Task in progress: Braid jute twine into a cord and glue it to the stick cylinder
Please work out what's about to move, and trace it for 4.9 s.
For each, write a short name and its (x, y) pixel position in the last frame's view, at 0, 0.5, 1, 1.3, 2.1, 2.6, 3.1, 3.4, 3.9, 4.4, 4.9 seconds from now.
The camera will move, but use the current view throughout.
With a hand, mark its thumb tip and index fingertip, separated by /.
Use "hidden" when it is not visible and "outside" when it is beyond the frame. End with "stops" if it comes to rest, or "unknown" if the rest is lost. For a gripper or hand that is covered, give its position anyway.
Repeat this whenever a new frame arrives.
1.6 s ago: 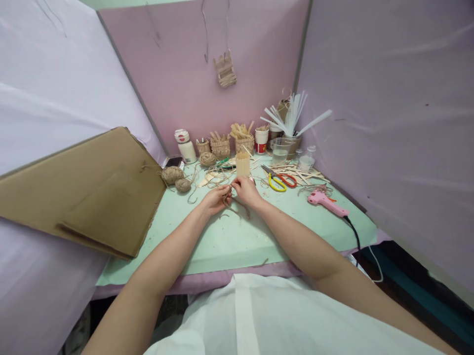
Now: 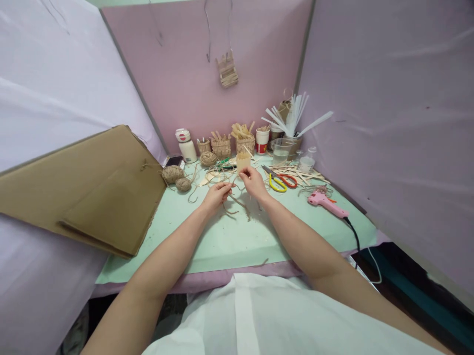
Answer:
right hand: (241, 173)/(240, 175) (240, 177)/(236, 175) (235, 183)/(232, 187) (239, 183)/(234, 178) (235, 182)/(235, 184) (232, 183)/(233, 186) (231, 183)/(232, 184) (232, 183)/(230, 184) (230, 183)/(231, 184) (230, 182)/(230, 183) (239, 176)/(238, 180)

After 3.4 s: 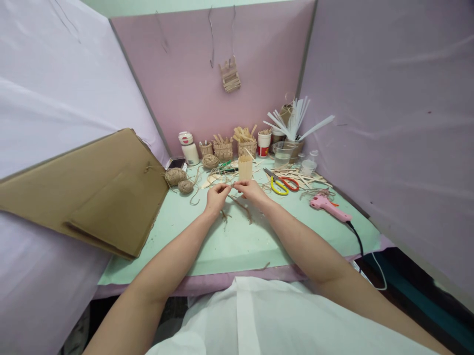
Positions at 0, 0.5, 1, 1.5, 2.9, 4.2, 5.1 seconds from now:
right hand: (234, 185)/(232, 187) (232, 185)/(233, 187) (232, 184)/(232, 186) (241, 179)/(240, 183) (231, 188)/(231, 192) (237, 183)/(236, 187) (234, 185)/(233, 188)

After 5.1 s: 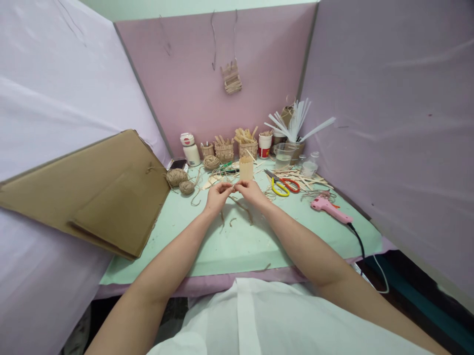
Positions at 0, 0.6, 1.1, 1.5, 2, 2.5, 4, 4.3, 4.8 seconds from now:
long jute twine strand: (234, 187) (234, 188) (232, 187) (232, 186) (235, 188) (241, 187) (235, 188) (234, 186) (226, 181)
left hand: (234, 188)/(232, 187) (234, 188)/(231, 189) (233, 187)/(230, 189) (234, 187)/(231, 189) (237, 185)/(235, 193) (241, 188)/(241, 194) (233, 187)/(234, 184) (229, 184)/(231, 180) (218, 177)/(219, 177)
right hand: (235, 186)/(234, 189) (237, 187)/(235, 192) (237, 186)/(232, 185) (234, 186)/(232, 188) (239, 183)/(238, 186) (249, 174)/(247, 176) (239, 189)/(240, 193) (243, 188)/(243, 192) (243, 186)/(244, 190)

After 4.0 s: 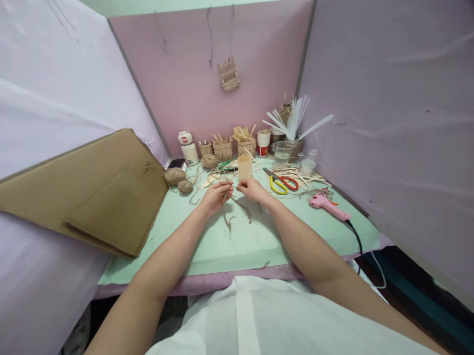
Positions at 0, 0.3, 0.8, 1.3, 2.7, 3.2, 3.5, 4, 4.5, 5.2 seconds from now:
long jute twine strand: (233, 186) (232, 184) (225, 180) (214, 174) (201, 181) (110, 66) (149, 107) (218, 178) (227, 181) (232, 182)
pink hot glue gun: (327, 205) (327, 205) (327, 205) (327, 205) (315, 208) (324, 208) (324, 203) (324, 207) stops
left hand: (231, 186)/(232, 182) (228, 183)/(229, 179) (216, 175)/(217, 176) (188, 172)/(188, 172) (196, 158)/(197, 156) (69, 25)/(90, 19) unknown
right hand: (237, 187)/(238, 191) (242, 187)/(242, 191) (242, 184)/(242, 188) (265, 160)/(265, 163) (315, 212)/(319, 204) (326, 213)/(326, 208) (324, 211)/(329, 207) (258, 170)/(257, 167) (233, 173)/(232, 175) (234, 180)/(233, 182)

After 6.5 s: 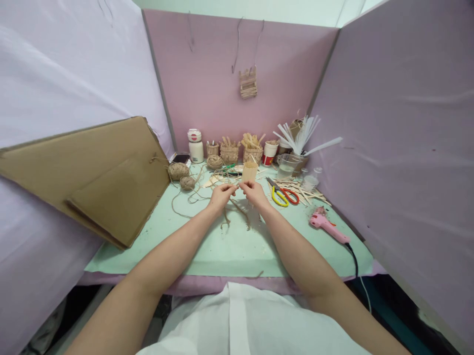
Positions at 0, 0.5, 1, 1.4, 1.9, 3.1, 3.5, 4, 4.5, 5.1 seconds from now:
long jute twine strand: (237, 186) (231, 184) (218, 176) (215, 189) (222, 183) (225, 180) (233, 182) (231, 182) (216, 179) (217, 178)
short jute twine strand: (241, 211) (241, 211) (241, 211) (229, 200) (236, 186) (236, 199) (242, 199) (241, 204) (226, 184) (230, 182)
left hand: (238, 186)/(237, 191) (230, 186)/(230, 187) (208, 166)/(207, 167) (216, 169)/(215, 174) (226, 179)/(225, 178) (227, 179)/(226, 179) (235, 183)/(234, 180) (233, 181)/(233, 180) (202, 167)/(200, 168) (194, 169)/(194, 167)
right hand: (239, 182)/(239, 185) (249, 177)/(247, 180) (249, 174)/(247, 184) (231, 200)/(232, 202) (237, 185)/(237, 188) (231, 189)/(233, 188) (236, 182)/(238, 186) (231, 185)/(231, 187) (231, 189)/(230, 194) (237, 179)/(241, 188)

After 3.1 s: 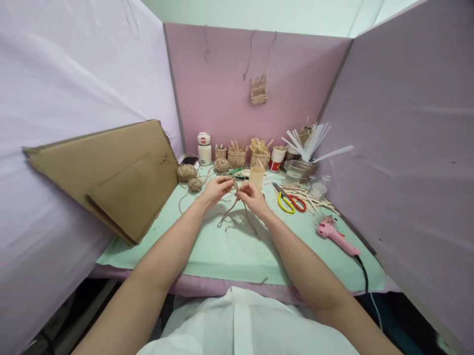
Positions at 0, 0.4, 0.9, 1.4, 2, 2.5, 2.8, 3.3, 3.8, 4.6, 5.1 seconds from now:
long jute twine strand: (233, 183) (241, 186) (239, 186) (224, 181) (225, 180) (224, 179) (227, 181) (241, 194) (237, 186) (219, 205) (230, 205)
short jute twine strand: (244, 202) (250, 202) (248, 208) (234, 187) (238, 185) (236, 184) (241, 185) (245, 202) (245, 192) (236, 208) (237, 201)
left hand: (235, 182)/(234, 182) (242, 187)/(242, 184) (241, 184)/(240, 183) (211, 169)/(209, 170) (203, 171)/(203, 169) (204, 172)/(202, 170) (210, 176)/(208, 175) (243, 189)/(244, 195) (238, 182)/(237, 190) (202, 162)/(205, 160) (235, 190)/(234, 182)
right hand: (238, 192)/(241, 191) (244, 186)/(245, 189) (238, 188)/(238, 190) (238, 192)/(237, 197) (245, 183)/(248, 192) (244, 183)/(247, 193) (248, 185)/(252, 193) (241, 191)/(246, 201) (246, 183)/(241, 190) (235, 204)/(238, 207) (235, 198)/(238, 203)

